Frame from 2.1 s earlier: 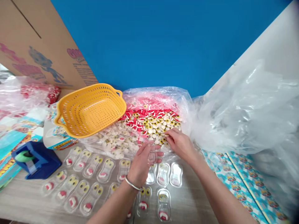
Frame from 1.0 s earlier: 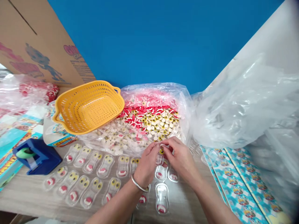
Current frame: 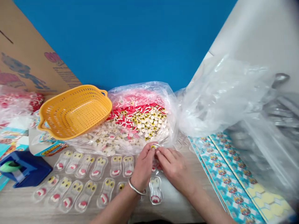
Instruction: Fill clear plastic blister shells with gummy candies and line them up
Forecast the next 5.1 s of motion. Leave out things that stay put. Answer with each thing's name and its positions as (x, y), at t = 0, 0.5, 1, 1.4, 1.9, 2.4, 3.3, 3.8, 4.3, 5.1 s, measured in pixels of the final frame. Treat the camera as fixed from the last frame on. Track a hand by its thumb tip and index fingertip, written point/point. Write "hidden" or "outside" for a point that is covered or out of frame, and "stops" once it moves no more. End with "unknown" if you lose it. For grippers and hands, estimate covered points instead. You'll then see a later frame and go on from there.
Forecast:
clear plastic blister shell: (156, 152) (165, 157) (142, 127) (141, 126) (153, 134) (196, 155) (203, 131) (206, 168) (202, 185) (179, 162)
yellow gummy eyes: (154, 147) (163, 149) (149, 131) (141, 120) (153, 128) (192, 148) (195, 125) (203, 161) (200, 175) (178, 156)
red and white gummy teeth: hidden hidden hidden hidden hidden (193, 158) (194, 135) (198, 161) (203, 192) (180, 166)
right hand: (160, 158)/(155, 153) (167, 158)/(162, 155) (150, 113)/(147, 112) (149, 113)/(145, 111) (157, 136)/(155, 138) (198, 161)/(193, 158) (207, 114)/(201, 113) (203, 175)/(200, 163) (204, 182)/(200, 177) (184, 160)/(183, 159)

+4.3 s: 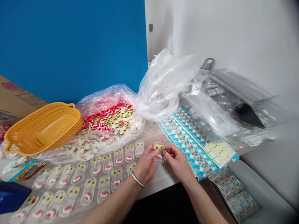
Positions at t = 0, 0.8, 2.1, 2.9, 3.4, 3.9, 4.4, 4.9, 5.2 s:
clear plastic blister shell: (158, 152) (149, 145) stops
clear plastic blister shell: hidden hidden (105, 138) (114, 139) (115, 139) (113, 139) (108, 139) (119, 141) (123, 145)
yellow gummy eyes: (158, 147) (150, 142) hidden hidden hidden hidden hidden hidden hidden
red and white gummy teeth: (158, 157) (150, 148) (136, 145) hidden hidden hidden hidden hidden hidden
yellow gummy eyes: hidden hidden hidden (115, 135) (116, 134) (113, 135) (107, 135) (118, 137) (122, 139)
red and white gummy teeth: hidden hidden hidden hidden hidden hidden hidden (122, 137) (126, 143)
left hand: (162, 149)/(162, 144) (139, 150)/(138, 143) (106, 135)/(109, 136) (109, 131)/(118, 129) (116, 133)/(119, 131) (109, 132)/(112, 132) (111, 132)/(111, 131) (122, 136)/(122, 133) (125, 137)/(125, 134)
right hand: (163, 151)/(162, 149) (154, 143)/(154, 142) (128, 124)/(129, 124) (117, 136)/(115, 137) (120, 134)/(118, 134) (117, 131)/(116, 133) (123, 123)/(122, 124) (124, 139)/(121, 138) (130, 147)/(125, 143)

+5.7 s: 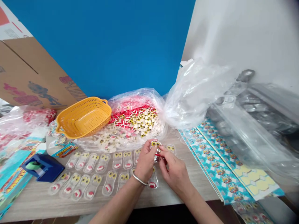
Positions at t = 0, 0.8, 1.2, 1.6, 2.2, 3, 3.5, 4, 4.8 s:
clear plastic blister shell: (156, 152) (165, 160) (169, 159) (174, 156) (179, 147) (198, 151) (187, 159) (184, 152) (183, 149)
yellow gummy eyes: (156, 144) (166, 153) (170, 153) (174, 149) (180, 141) (184, 148) (186, 152) (183, 147) (181, 144)
red and white gummy teeth: (157, 158) (163, 165) (166, 165) (171, 162) (176, 154) (193, 155) (186, 167) (184, 157) (183, 155)
left hand: (160, 145)/(158, 141) (167, 154)/(168, 149) (171, 154)/(171, 151) (173, 150)/(173, 148) (178, 142)/(177, 140) (193, 143)/(193, 142) (193, 158)/(186, 149) (173, 161)/(178, 157) (177, 153)/(179, 144)
right hand: (163, 158)/(157, 154) (168, 167)/(165, 169) (170, 167)/(169, 170) (190, 146)/(187, 146) (180, 109)/(182, 106) (200, 154)/(194, 158) (190, 163)/(188, 164) (187, 153)/(187, 149) (191, 144)/(190, 147)

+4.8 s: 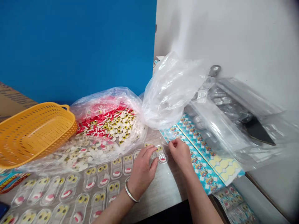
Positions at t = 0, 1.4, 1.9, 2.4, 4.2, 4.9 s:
clear plastic blister shell: hidden (103, 149) (111, 151) (103, 149) (150, 153) (150, 153)
left hand: (156, 158)/(158, 149) (93, 143)/(104, 141) (105, 143)/(113, 141) (96, 141)/(105, 142) (151, 146)/(154, 146) (150, 147)/(154, 146)
right hand: (172, 144)/(171, 147) (114, 134)/(111, 137) (110, 142)/(107, 143) (115, 126)/(112, 123) (164, 118)/(164, 113) unknown

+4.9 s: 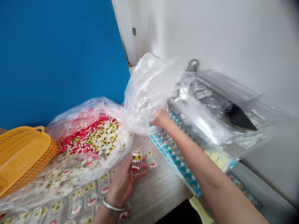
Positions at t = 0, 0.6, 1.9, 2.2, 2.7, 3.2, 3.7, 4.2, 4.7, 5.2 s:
clear plastic blister shell: (136, 162) (149, 169) (137, 194) stops
clear plastic blister shell: hidden hidden hidden hidden hidden hidden hidden hidden (79, 174) (81, 168)
yellow gummy eyes: (136, 157) (148, 163) (136, 188) stops
red and white gummy teeth: (135, 168) (150, 176) hidden (139, 198) stops
left hand: (135, 155)/(140, 154) (150, 169)/(151, 163) (134, 207)/(140, 204) (130, 202)/(136, 200) (144, 149)/(144, 128) (135, 99)/(130, 95) (134, 141)/(140, 136) unknown

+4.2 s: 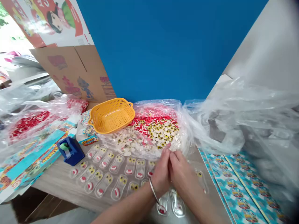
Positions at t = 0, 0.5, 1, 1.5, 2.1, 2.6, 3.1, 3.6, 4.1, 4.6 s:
clear plastic blister shell: hidden (144, 148) (148, 145) (148, 146) (147, 147) (144, 146) (162, 152) (185, 158) (183, 157) (198, 171)
yellow gummy eyes: hidden hidden (152, 137) (149, 140) (148, 143) (143, 141) (163, 147) (185, 153) (183, 152) (198, 165)
red and white gummy teeth: hidden hidden hidden hidden hidden hidden hidden (184, 163) (182, 162) (197, 177)
right hand: (174, 160)/(168, 158) (152, 134)/(151, 133) (151, 136)/(155, 137) (151, 148)/(147, 147) (152, 139)/(151, 141) (154, 135)/(152, 135) (163, 158)/(159, 158) (220, 135)/(217, 133) (214, 133)/(213, 134) (228, 162)/(226, 163)

